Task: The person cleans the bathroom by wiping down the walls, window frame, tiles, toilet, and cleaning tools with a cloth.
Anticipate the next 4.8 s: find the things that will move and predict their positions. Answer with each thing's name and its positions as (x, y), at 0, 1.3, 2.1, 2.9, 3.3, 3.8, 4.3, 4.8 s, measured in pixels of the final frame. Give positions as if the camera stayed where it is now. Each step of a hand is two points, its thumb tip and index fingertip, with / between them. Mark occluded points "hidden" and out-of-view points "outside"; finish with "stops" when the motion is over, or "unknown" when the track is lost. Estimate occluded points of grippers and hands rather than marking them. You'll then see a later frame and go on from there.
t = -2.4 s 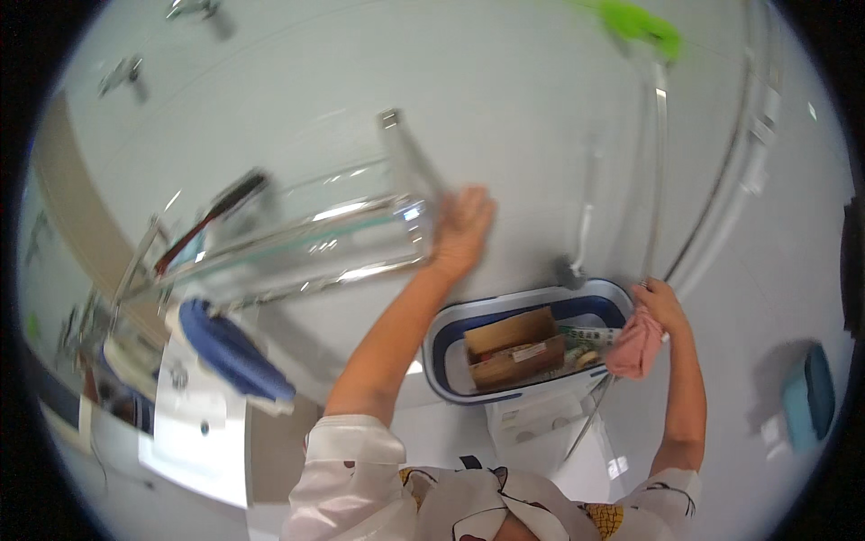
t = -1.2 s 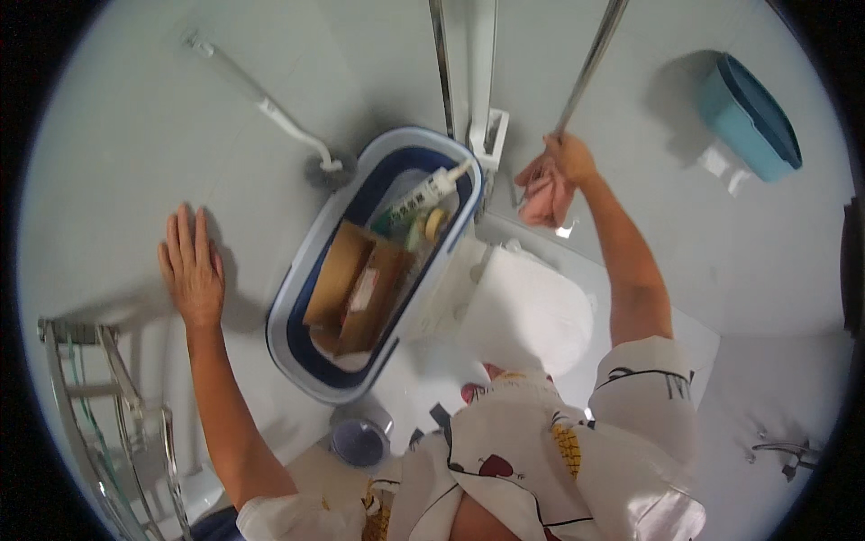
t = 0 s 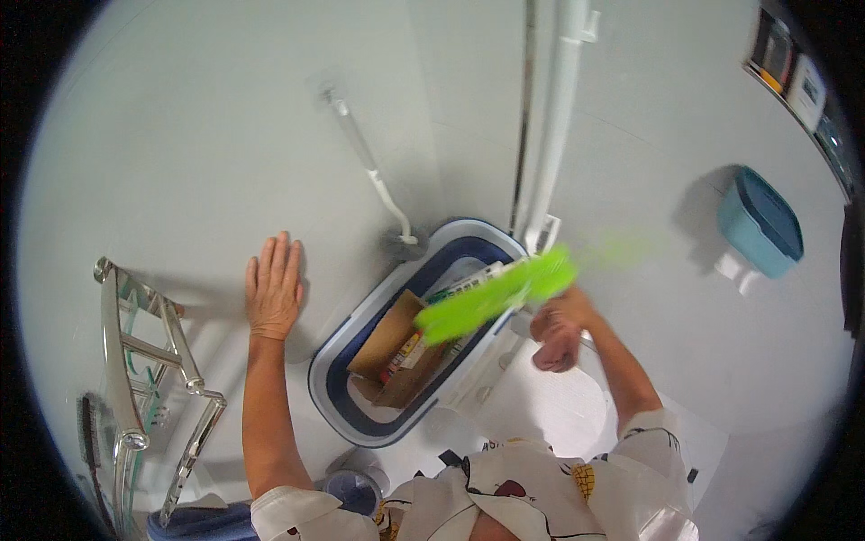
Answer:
pink cleaning cloth: (556, 341) (573, 325) (546, 248) outside hidden (51, 278) outside (227, 131)
long-handled brush with green head: (534, 300) (584, 234) (587, 183) (450, 182) stops
left hand: (301, 283)/(302, 244) (298, 270)/(301, 233) (308, 270)/(308, 236) (303, 253)/(298, 219) (301, 246)/(298, 217) (287, 253)/(283, 224) (288, 258)/(286, 227) (284, 261)/(278, 231)
right hand: (553, 302)/(558, 287) (567, 270)/(572, 270) (568, 177)/(558, 180) outside unknown

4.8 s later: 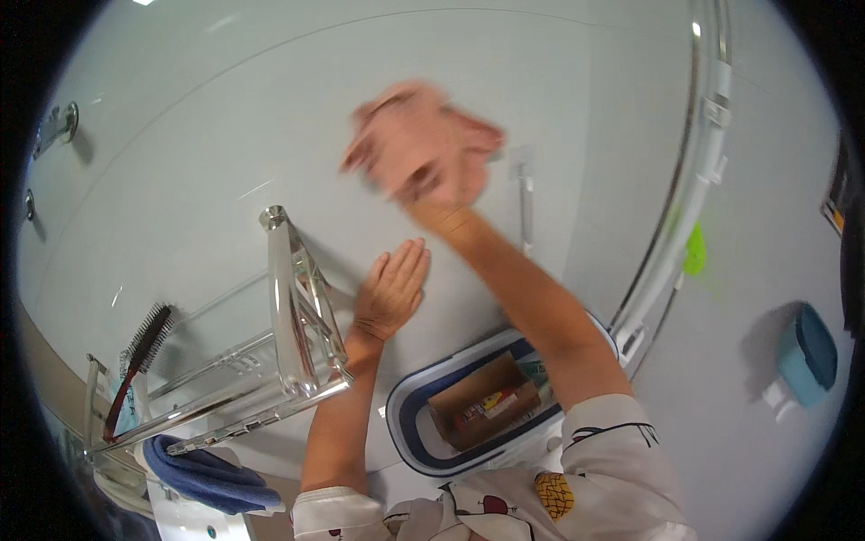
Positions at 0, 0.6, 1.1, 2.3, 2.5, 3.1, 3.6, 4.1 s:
pink cleaning cloth: (420, 142) (493, 326) (478, 196) (283, 415) (295, 410) (476, 328) (586, 200) (624, 290)
left hand: (423, 278)/(430, 251) (436, 320)/(450, 289) (379, 399)/(373, 373) (298, 440)/(272, 422) (299, 450)/(276, 431) (382, 373)/(388, 346) (385, 330)/(406, 311) (363, 333)/(382, 313)
right hand: (421, 150)/(424, 121) (471, 308)/(464, 288) (460, 209)/(473, 188) (282, 416)/(278, 415) (307, 412)/(291, 414) (506, 304)/(507, 290) (556, 220)/(572, 206) (633, 276)/(642, 262)

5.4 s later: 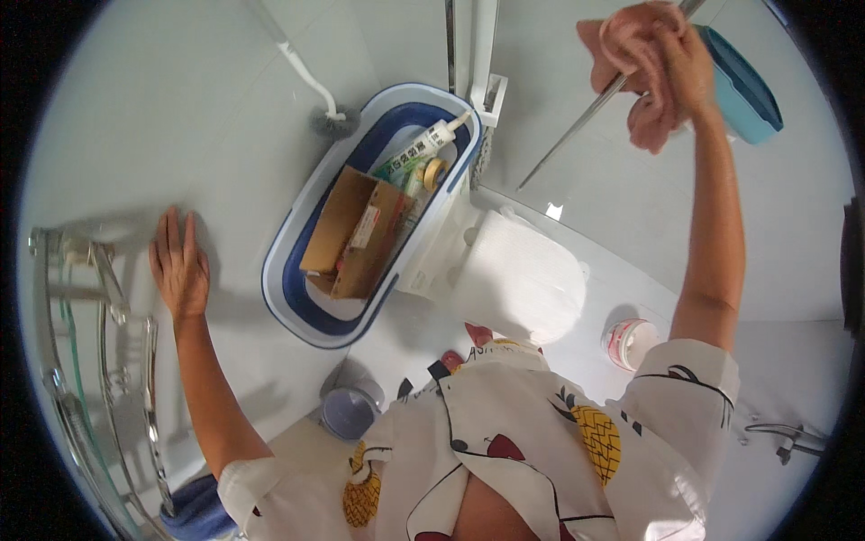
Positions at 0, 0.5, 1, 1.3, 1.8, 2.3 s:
pink cleaning cloth: (638, 65) (606, 52) (531, 32) (426, 22) outside outside
long-handled brush with green head: (615, 85) (583, 93) (494, 120) (346, 190) outside outside
left hand: (185, 246)/(186, 209) (233, 226)/(222, 191) (429, 230)/(396, 161) (460, 219)/(434, 160) (433, 184)/(414, 149) (427, 219)/(421, 197)

